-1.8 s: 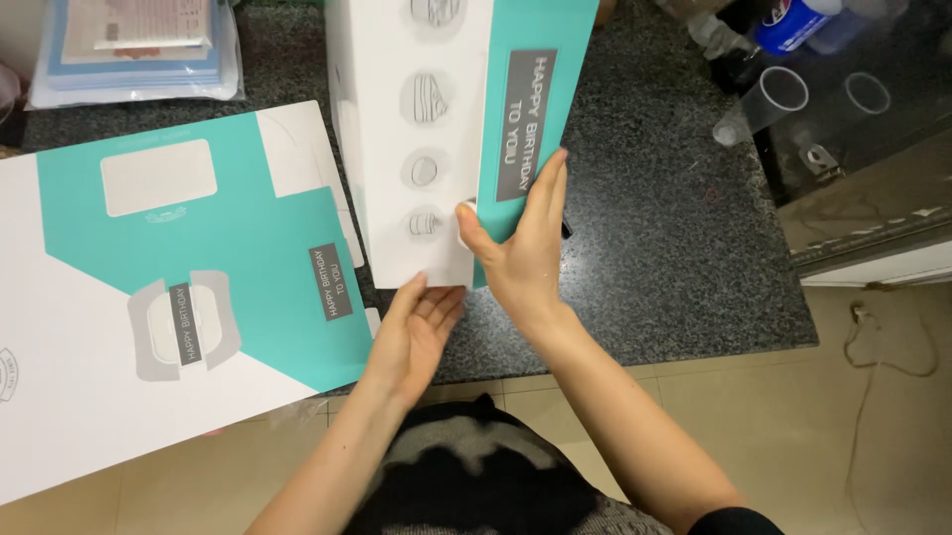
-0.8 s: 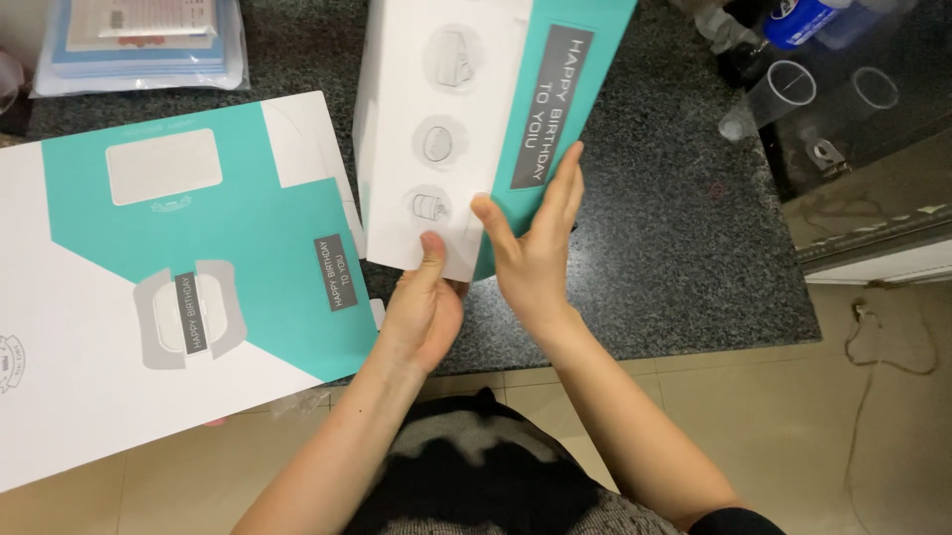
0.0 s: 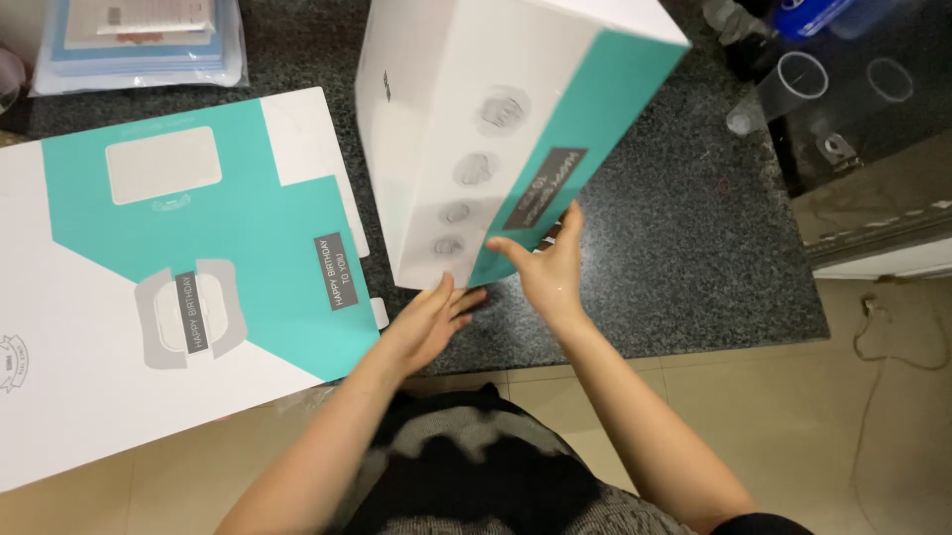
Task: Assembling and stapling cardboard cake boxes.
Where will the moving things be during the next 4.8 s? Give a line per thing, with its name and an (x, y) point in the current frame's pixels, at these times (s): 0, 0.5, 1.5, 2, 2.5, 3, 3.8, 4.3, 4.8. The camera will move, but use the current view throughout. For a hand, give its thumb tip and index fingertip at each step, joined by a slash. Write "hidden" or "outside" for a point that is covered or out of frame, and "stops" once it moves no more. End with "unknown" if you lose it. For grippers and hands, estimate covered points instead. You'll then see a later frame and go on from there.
assembled teal and white cake box: (483, 119) (413, 134) (403, 125) (414, 138) (415, 128) (424, 129) (424, 131) (425, 135) (436, 138)
black and silver stapler: (553, 232) (553, 232) (553, 232) (553, 232) (553, 232) (592, 181) (661, 237) (669, 238) (677, 240)
left hand: (442, 272)/(470, 271) (366, 269)/(322, 233) (373, 239)/(363, 243) (410, 281)/(413, 276) (458, 267)/(469, 212) (452, 228)/(488, 191) (479, 252)/(491, 187) (481, 259)/(495, 189) (474, 261)/(501, 203)
right hand: (494, 239)/(562, 192) (523, 221)/(539, 181) (491, 206)/(496, 179) (414, 264)/(392, 229) (589, 197)/(603, 172) (534, 220)/(563, 198) (573, 273)/(597, 250) (576, 269)/(602, 238) (579, 272)/(598, 238)

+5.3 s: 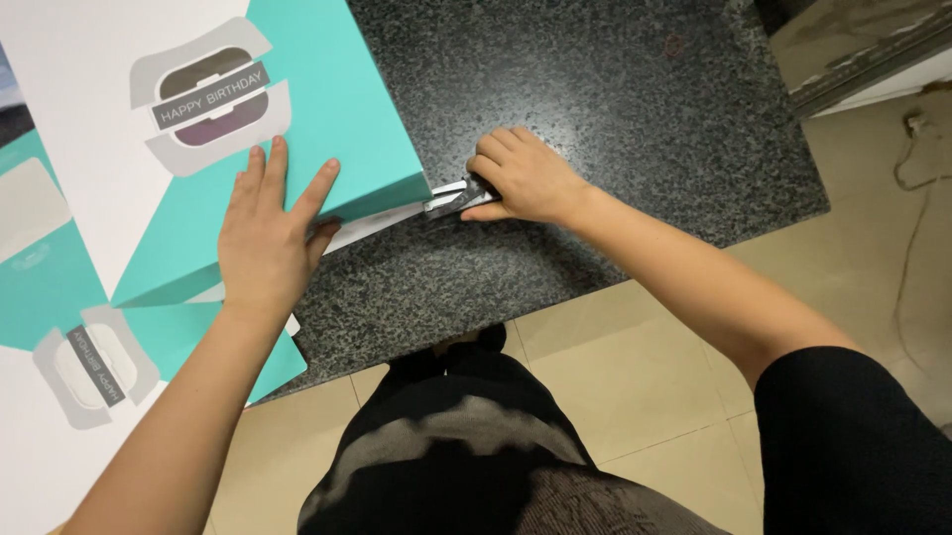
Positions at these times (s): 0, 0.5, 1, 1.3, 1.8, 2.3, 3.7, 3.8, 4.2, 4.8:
assembled teal and white cake box: (211, 107) (213, 124) (209, 124) (204, 119) (221, 99) (310, 74) (332, 58) stops
black and silver stapler: (463, 195) (445, 203) (440, 204) (450, 208) (468, 219) (499, 186) (515, 308) (514, 307) (526, 303) (522, 286)
left hand: (336, 226)/(334, 162) (337, 233)/(337, 162) (338, 231)/(336, 160) (333, 232)/(331, 158) (102, 207)/(63, 199) (312, 198)/(258, 138) (537, 177)/(488, 173) stops
right hand: (466, 218)/(476, 169) (456, 222)/(467, 177) (452, 217)/(475, 180) (465, 222)/(475, 173) (461, 229)/(463, 206) (526, 169)/(534, 168) (516, 266)/(461, 291) (516, 266)/(462, 291) (521, 263)/(470, 288) (516, 247)/(464, 267)

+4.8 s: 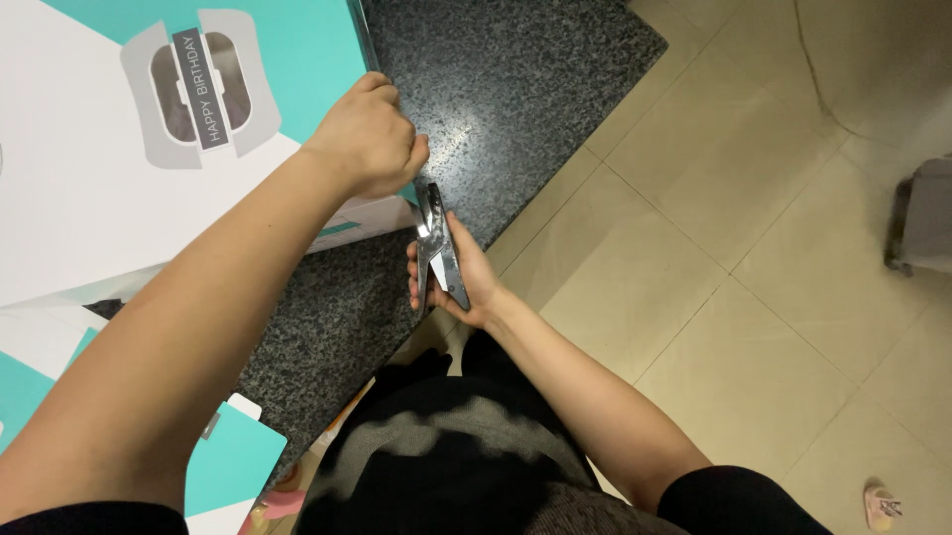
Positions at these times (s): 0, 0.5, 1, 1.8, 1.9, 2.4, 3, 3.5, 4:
assembled teal and white cake box: (164, 126) (174, 114) (151, 97) (244, 94) (189, 137) (232, 121) (290, 121) (297, 129) (285, 132)
black and silver stapler: (437, 248) (436, 251) (498, 254) (442, 92) stops
left hand: (426, 137)/(384, 157) (429, 136)/(387, 156) (291, 49)/outside (151, 233)/(137, 238) (178, 267)/(147, 279) (420, 285)/(400, 219) (324, 163)/(322, 147) (325, 171)/(336, 170) (230, 236)/(254, 215)
right hand: (451, 213)/(412, 255) (449, 208)/(421, 260) (496, 246)/(493, 262) (519, 72)/(510, 122) (458, 61)/(437, 101) (426, 237)/(345, 182) (373, 139)/(358, 99) (370, 172)/(385, 202) (461, 81)/(446, 123)

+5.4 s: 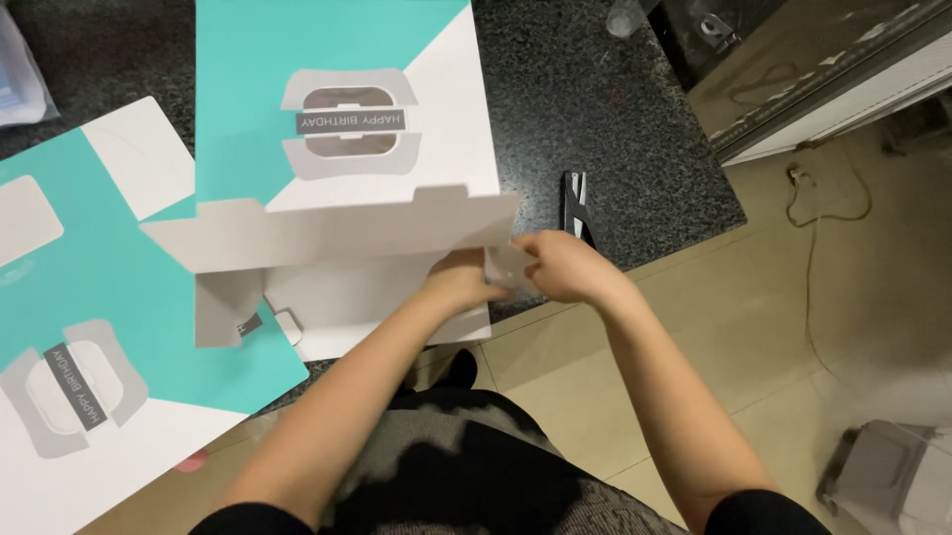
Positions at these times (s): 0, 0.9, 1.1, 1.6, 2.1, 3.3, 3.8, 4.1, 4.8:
assembled teal and white cake box: (345, 171) (350, 177) (338, 181) (416, 201) (417, 217) (416, 206) (424, 197) stops
left hand: (513, 301)/(497, 249) (498, 257)/(489, 258) (501, 255)/(493, 260) (438, 349)/(391, 292) (438, 391)/(396, 316) (404, 327)/(389, 309) (393, 314)/(380, 297) (427, 414)/(404, 392) (292, 405)/(315, 372)
right hand: (536, 271)/(513, 246) (491, 246)/(506, 250) (499, 249)/(515, 251) (553, 245)/(560, 248) (487, 342)/(489, 278) (480, 343)/(473, 266) (467, 324)/(480, 260) (429, 381)/(433, 306) (296, 394)/(311, 353)

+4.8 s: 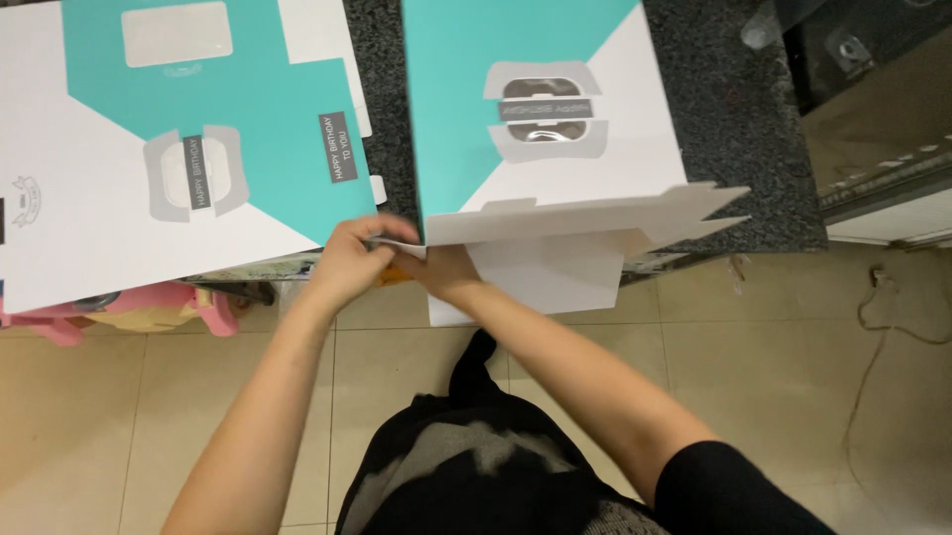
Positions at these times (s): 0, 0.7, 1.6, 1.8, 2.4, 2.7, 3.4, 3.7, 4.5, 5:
assembled teal and white cake box: (543, 156) (550, 145) outside stops
flat teal and white cake box: (181, 149) (181, 149) (198, 159) (201, 159) (209, 178) (210, 194) (155, 143) (166, 145) (51, 148) (96, 185)
left hand: (392, 259)/(418, 242) (435, 220)/(427, 196) (104, 265)/(82, 261) (60, 251)/(15, 247) (59, 247)/(37, 253) (54, 265)/(64, 265) outside outside outside outside
right hand: (395, 256)/(414, 231) (411, 257)/(429, 227) (444, 148)/(466, 110) (367, 221)/(383, 190) (359, 196)/(401, 181) (377, 191)/(406, 189) (386, 158)/(382, 145) (403, 161)/(396, 142) (237, 134)/(265, 56) outside/(146, 13)

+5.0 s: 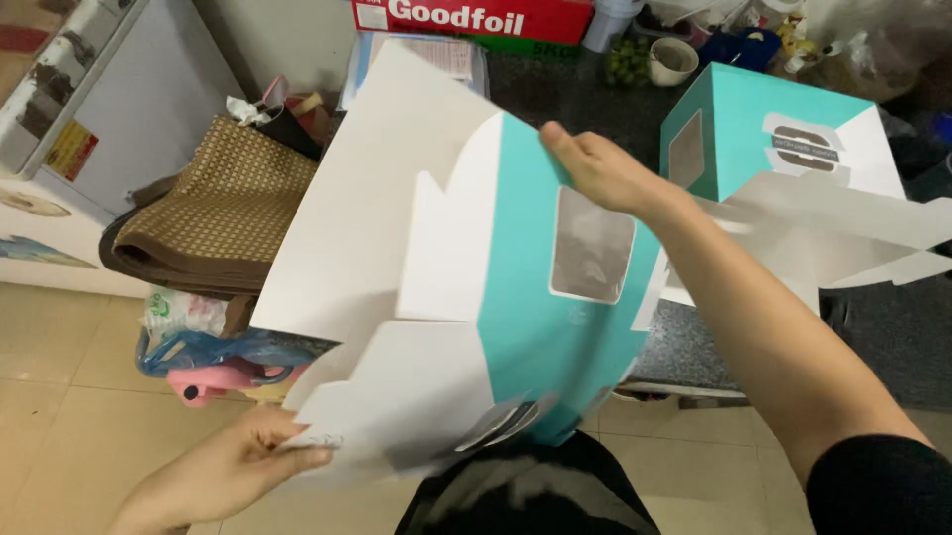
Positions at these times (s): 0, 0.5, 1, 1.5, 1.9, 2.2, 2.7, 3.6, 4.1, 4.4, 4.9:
flat teal and white cake box: (476, 297) (483, 315) (566, 384) (579, 373) (508, 338) (502, 354) (492, 353) (390, 239) (409, 330) (417, 318) (439, 316)
left hand: (319, 465)/(310, 476) (333, 399)/(336, 363) (366, 424)/(351, 375) (510, 410)/(525, 290) (439, 335)/(395, 322) (428, 337)/(391, 329) (459, 292)/(427, 287) (243, 238)/(252, 253) (263, 343)/(266, 357) (271, 356)/(246, 356) (461, 205)/(396, 202)
right hand: (549, 131)/(554, 177) (446, 96)/(475, 113) (513, 311)/(513, 307) (497, 291)/(513, 361) (512, 291)/(545, 201) (505, 292)/(579, 277) (566, 238)/(645, 245) (640, 225)/(618, 235) (504, 260)/(523, 280) (517, 245)/(540, 268) (444, 184)/(492, 200)

